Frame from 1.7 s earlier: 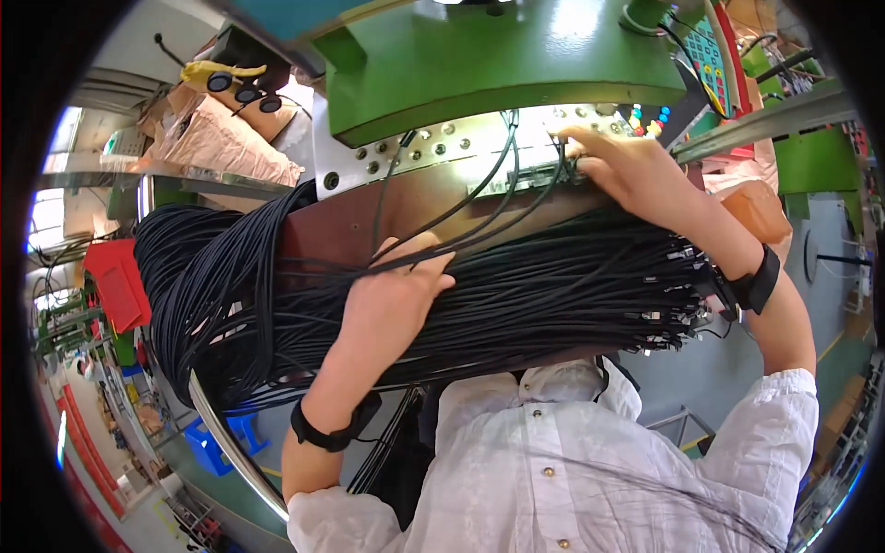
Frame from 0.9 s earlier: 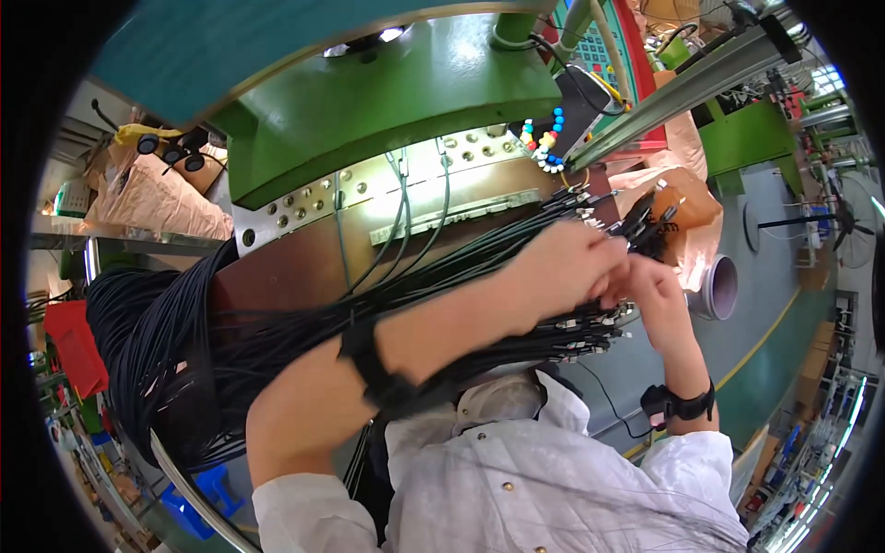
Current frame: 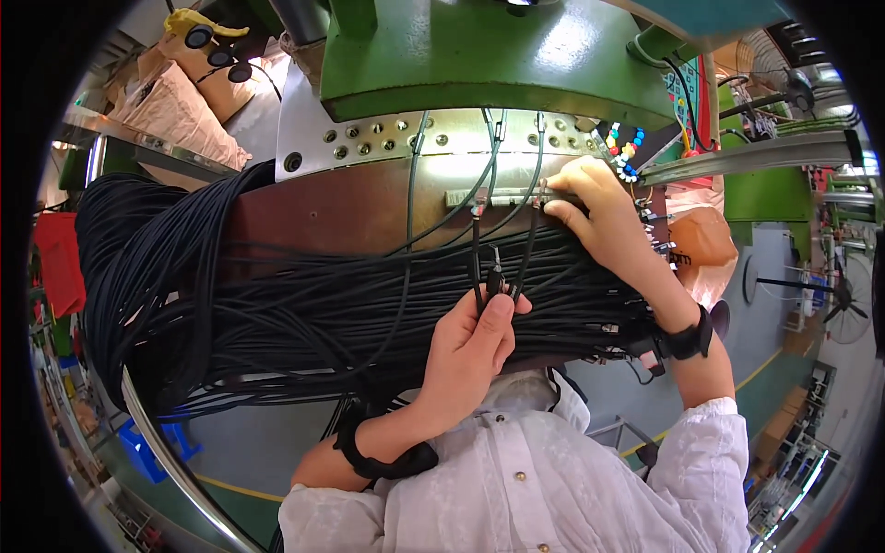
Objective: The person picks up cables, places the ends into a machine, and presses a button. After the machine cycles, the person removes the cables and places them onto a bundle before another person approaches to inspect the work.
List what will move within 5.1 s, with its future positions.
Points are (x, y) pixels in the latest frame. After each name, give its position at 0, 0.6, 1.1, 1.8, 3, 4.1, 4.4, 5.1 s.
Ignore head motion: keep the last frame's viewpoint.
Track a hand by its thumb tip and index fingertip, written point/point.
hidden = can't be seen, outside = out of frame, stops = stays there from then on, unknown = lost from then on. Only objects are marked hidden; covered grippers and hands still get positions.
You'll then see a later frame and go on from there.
slotted metal fixture bar: (509, 196) (505, 238) (492, 238) (497, 234) (501, 235) (546, 232) stops
bunch of four black cables: (463, 200) (463, 200) (463, 200) (463, 200) (463, 200) (463, 200) (463, 200) (497, 145)
bunch of four black cables: (495, 288) (496, 316) (464, 282) (474, 278) (492, 288) (567, 287) (561, 299) (562, 300)
left hand: (500, 297)/(522, 310) (504, 305)/(517, 321) (464, 281)/(495, 307) (485, 278)/(518, 307) (485, 273)/(522, 308) (582, 313)/(594, 351) (552, 341)/(550, 350) (506, 71)/(537, 98)
right hand: (559, 214)/(556, 190) (551, 226)/(546, 212) (506, 246)/(519, 235) (534, 249)/(526, 236) (531, 242)/(537, 229) (598, 237)/(595, 228) (587, 230)/(587, 218) (570, 69)/(562, 65)

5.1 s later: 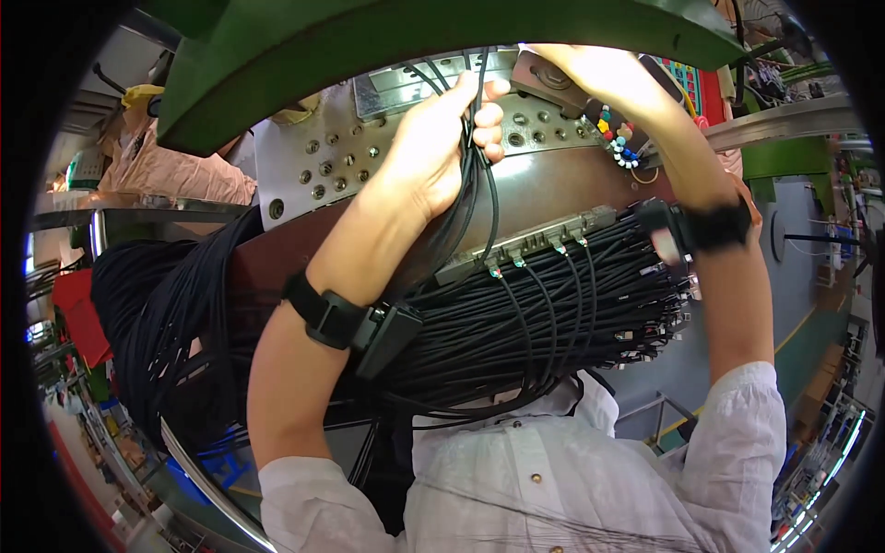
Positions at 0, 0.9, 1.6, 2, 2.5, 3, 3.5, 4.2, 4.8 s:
slotted metal fixture bar: (528, 245) (528, 245) (491, 234) hidden hidden hidden hidden hidden hidden
slotted metal fixture bar: hidden (361, 187) (458, 186) stops
bunch of four black cables: (473, 152) (332, 298) hidden hidden hidden hidden hidden hidden hidden
bunch of four black cables: (556, 318) (556, 318) (542, 318) (421, 177) (449, 173) (456, 177) (453, 179) (457, 183) (452, 193)
black plastic molding runner: hidden (370, 196) (468, 197) stops
left hand: (462, 72)/(503, 93) (300, 361)/(314, 418) (369, 253)/(413, 244) (402, 66)/(438, 84) (389, 83)/(392, 60) (397, 86)/(414, 55) (395, 93)/(374, 66) (388, 94)/(371, 80) (413, 456)/(413, 432)
right hand: (536, 52)/(529, 48) (408, 159)/(418, 155) (534, 231)/(525, 204) (501, 56)/(500, 47) (499, 68)/(505, 57) (498, 82)/(502, 72) (500, 77)/(505, 58) (499, 72)/(510, 57) (718, 290)/(720, 275)

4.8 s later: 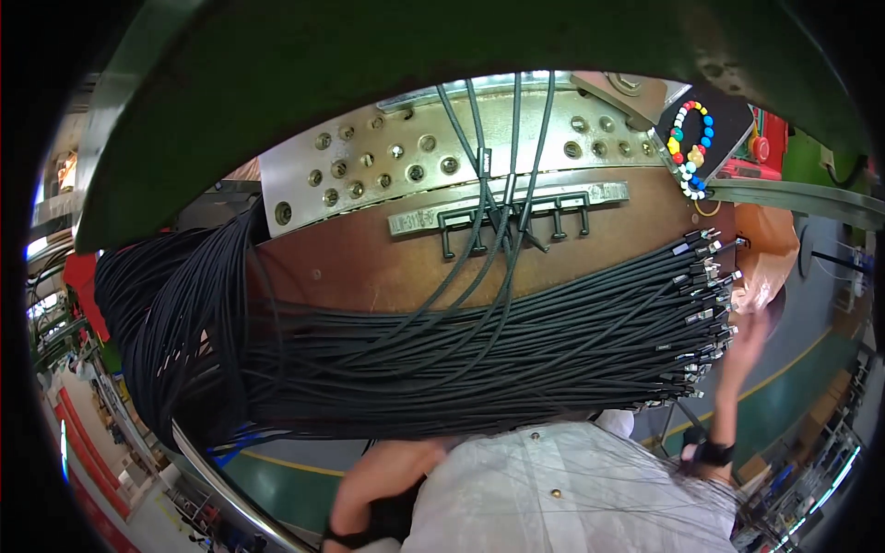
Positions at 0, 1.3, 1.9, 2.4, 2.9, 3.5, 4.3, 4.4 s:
bunch of four black cables: (501, 180) (501, 180) (442, 216) (486, 216) stops
bunch of four black cables: hidden hidden hidden (678, 265) (566, 297) (638, 301) (582, 369) (557, 365)
black plastic molding runner: (514, 221) (514, 221) (659, 213) hidden hidden hidden hidden hidden
left hand: (425, 461)/(428, 435) (624, 408)/(639, 323) (398, 319)/(391, 295) (643, 301)/(624, 275) (555, 311)/(538, 293) (644, 325)/(613, 330) (580, 385)/(594, 369) (562, 381)/(577, 363)
right hand: (751, 320)/(755, 304) (585, 226)/(568, 173) (700, 228)/(704, 210) (708, 347)/(698, 329) (719, 346)/(701, 338) (657, 388)/(632, 375) (652, 337)/(603, 291) (584, 337)/(539, 307)

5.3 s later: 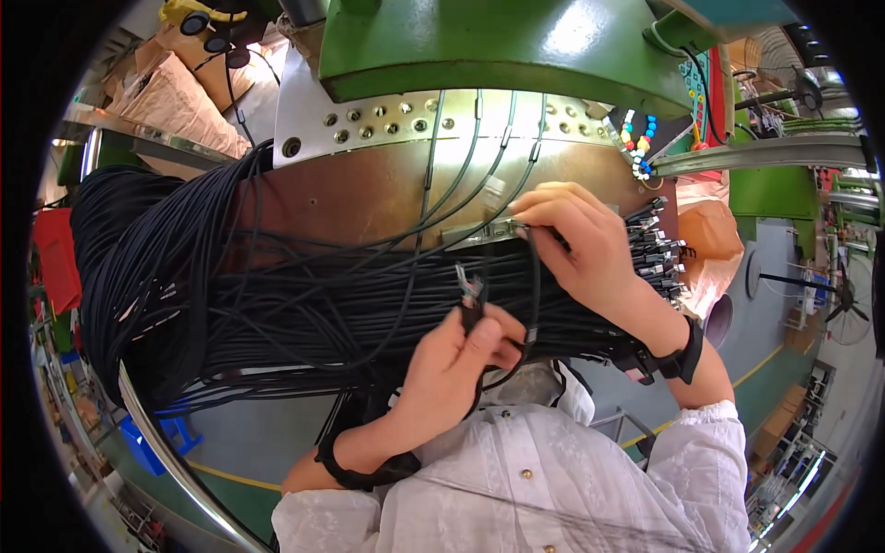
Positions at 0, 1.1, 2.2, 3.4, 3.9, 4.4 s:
slotted metal fixture bar: hidden hidden hidden hidden (467, 70) (493, 127)
slotted metal fixture bar: (495, 231) (503, 230) (523, 226) (525, 227) (525, 227) (499, 233)
bunch of four black cables: (473, 173) (473, 173) (473, 173) (487, 133) (485, 142) hidden
bunch of four black cables: (477, 307) (493, 301) (534, 265) (560, 297) (560, 297) (542, 306)
black plastic molding runner: hidden hidden hidden hidden (458, 76) (495, 140)
left hand: (491, 307)/(512, 313) (492, 306)/(514, 332) (546, 270)/(541, 320) (493, 50)/(521, 76) (494, 144)/(507, 188) (162, 160)/(179, 156)
right hand: (537, 229)/(534, 220) (552, 228)/(552, 211) (572, 233)/(566, 222) (558, 26)/(558, 22) (499, 75)/(496, 72) (543, 213)/(537, 186)

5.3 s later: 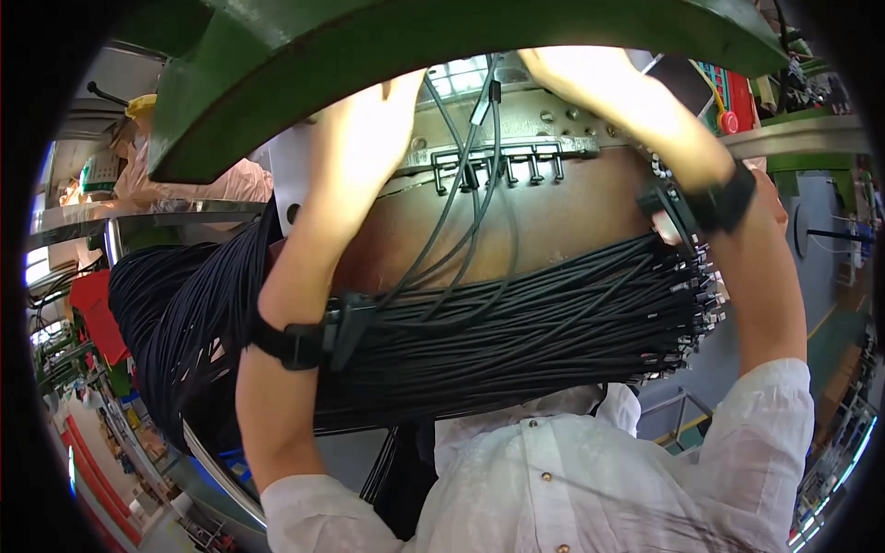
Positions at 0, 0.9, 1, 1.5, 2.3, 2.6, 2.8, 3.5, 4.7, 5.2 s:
bunch of four black cables: (473, 173) (484, 176) (477, 180) (477, 180) (477, 180) (477, 180) (477, 180) (396, 222) (471, 195) (471, 195)
black plastic molding runner: (498, 165) (498, 165) (498, 165) (498, 165) (498, 165) (498, 165) (489, 165) (616, 186) hidden hidden
left hand: (423, 66)/(432, 56) (415, 75)/(399, 56) (398, 90)/(382, 58) (410, 405)/(397, 386) (432, 418)/(426, 387) (593, 470)/(614, 372) (563, 338)/(551, 259) (384, 301)/(388, 286) (549, 343)/(568, 334) (536, 346)/(560, 341)
right hand: (539, 57)/(539, 47) (550, 57)/(546, 38) (553, 66)/(548, 43) (673, 330)/(662, 317) (700, 303)/(695, 288) (632, 208)/(622, 157) (533, 183)/(523, 134) (655, 202)/(668, 188) (584, 273)/(531, 275) (571, 280)/(546, 285)

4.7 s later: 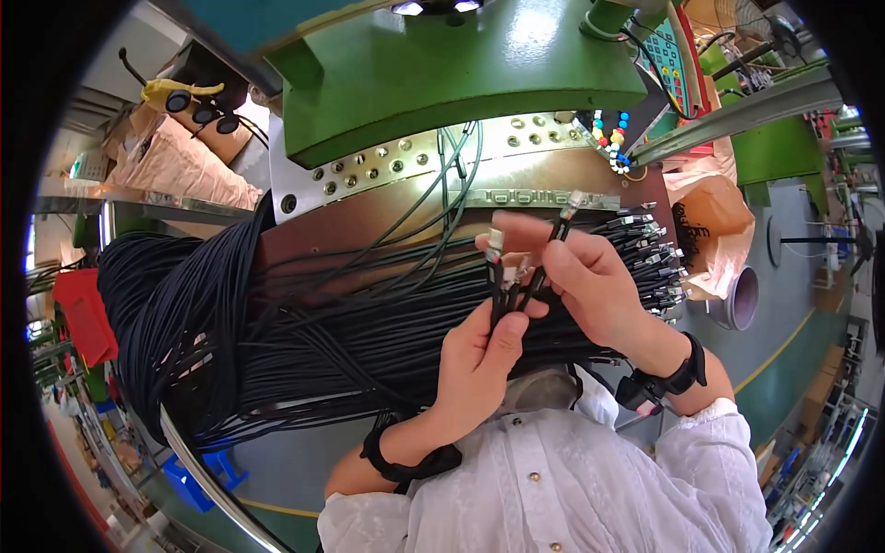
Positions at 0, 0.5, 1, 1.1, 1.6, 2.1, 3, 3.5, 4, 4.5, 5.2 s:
slotted metal fixture bar: (542, 199) (542, 199) (498, 240) (495, 248) (492, 244) (500, 240) (507, 241) (521, 232) (506, 243) (508, 242) (534, 234)
bunch of four black cables: (512, 293) (500, 289) (482, 289) (484, 294) (468, 295) (468, 309) (515, 297) (497, 285) (519, 275) (524, 273) (564, 267)
left hand: (517, 311)/(536, 308) (506, 315)/(529, 314) (479, 298)/(516, 300) (484, 303)/(518, 308) (462, 302)/(499, 315) (490, 324)/(512, 310) (522, 296)/(554, 305) (422, 216)/(485, 222) (524, 266)/(538, 300) (528, 277)/(539, 302) (574, 296)/(545, 313)
right hand: (544, 240)/(498, 250) (533, 246)/(512, 257) (539, 227)/(532, 205) (535, 229)/(526, 210) (508, 252)/(503, 241) (553, 244)/(541, 223) (550, 251)/(555, 241) (569, 237)/(572, 227) (546, 237)/(563, 219) (545, 240)/(565, 225) (598, 266)/(595, 245)

